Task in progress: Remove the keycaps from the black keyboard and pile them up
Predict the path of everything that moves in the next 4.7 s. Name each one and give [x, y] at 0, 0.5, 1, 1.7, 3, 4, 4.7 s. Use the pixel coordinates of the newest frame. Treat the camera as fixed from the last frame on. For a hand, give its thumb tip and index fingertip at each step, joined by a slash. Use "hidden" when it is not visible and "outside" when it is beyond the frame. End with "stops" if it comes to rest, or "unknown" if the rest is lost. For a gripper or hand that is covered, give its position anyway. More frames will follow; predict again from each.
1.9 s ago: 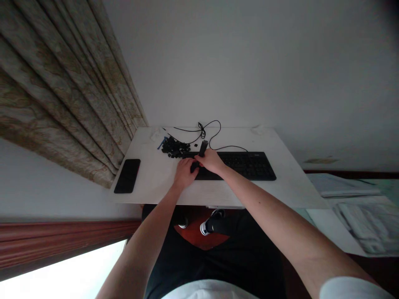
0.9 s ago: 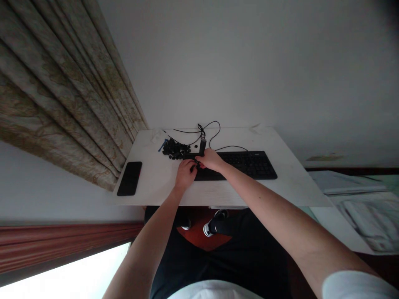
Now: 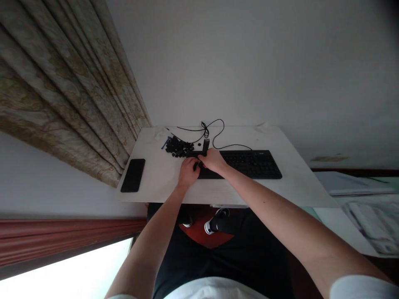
black-handled keycap puller: [206, 147] [205, 145] [205, 150] [200, 134] [243, 168] [243, 168] [230, 153]
left hand: [196, 167]/[200, 164] [196, 166]/[201, 165] [199, 167]/[201, 163] [200, 166]/[201, 163] [189, 164]/[190, 164] [190, 158]/[191, 155] [189, 168]/[194, 161]
right hand: [199, 157]/[201, 160] [197, 156]/[200, 160] [198, 159]/[201, 164] [194, 146]/[198, 150] [233, 162]/[231, 163] [233, 161]/[231, 163] [217, 154]/[217, 159]

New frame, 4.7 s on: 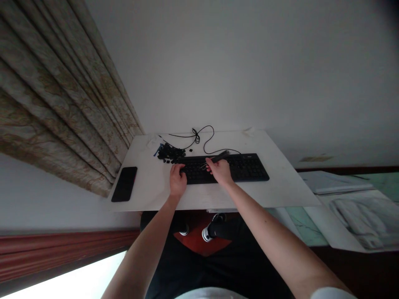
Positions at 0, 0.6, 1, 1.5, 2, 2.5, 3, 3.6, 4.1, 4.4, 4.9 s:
black-handled keycap puller: [218, 158] [200, 154] [197, 149] [196, 144] [203, 150] [200, 153] [194, 154] [194, 155] [194, 157] [194, 160] [194, 138]
left hand: [180, 175]/[185, 167] [192, 174]/[194, 169] [195, 171]/[195, 170] stops
right hand: [206, 160]/[206, 165] [193, 162]/[197, 167] [191, 163]/[194, 164] [189, 155]/[192, 161] [195, 159]/[198, 165] [193, 161]/[197, 167] [191, 164]/[195, 167] [190, 164]/[195, 167] [190, 165]/[194, 169] [190, 166]/[193, 169] [190, 149]/[194, 151]

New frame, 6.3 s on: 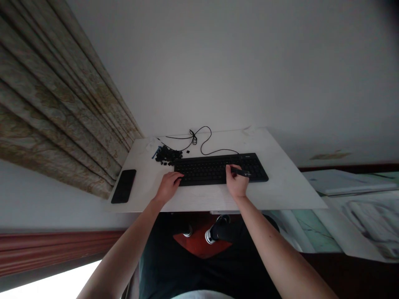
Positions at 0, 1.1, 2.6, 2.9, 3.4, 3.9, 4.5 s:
black-handled keycap puller: [239, 172] [241, 172] [201, 156] [197, 156] [197, 156] [195, 158] [194, 159]
left hand: [179, 180]/[184, 177] [195, 177]/[197, 171] [194, 174]/[194, 171] [194, 174]/[193, 172] [194, 173]/[194, 171] stops
right hand: [228, 166]/[228, 168] [228, 166]/[228, 168] [193, 165]/[195, 169] [192, 165]/[195, 170] [191, 165]/[196, 170] stops

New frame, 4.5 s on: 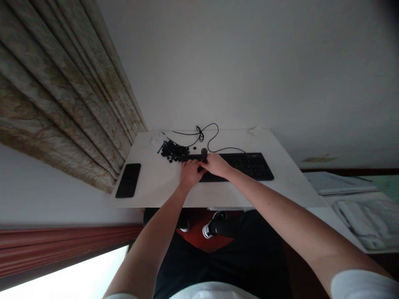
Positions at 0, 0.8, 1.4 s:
black-handled keycap puller: [204, 155] [250, 165] [249, 171]
left hand: [206, 170]/[203, 167] [192, 167]/[200, 163] [186, 170]/[191, 165]
right hand: [200, 164]/[204, 168] [238, 160]/[236, 162] [239, 166]/[238, 165]

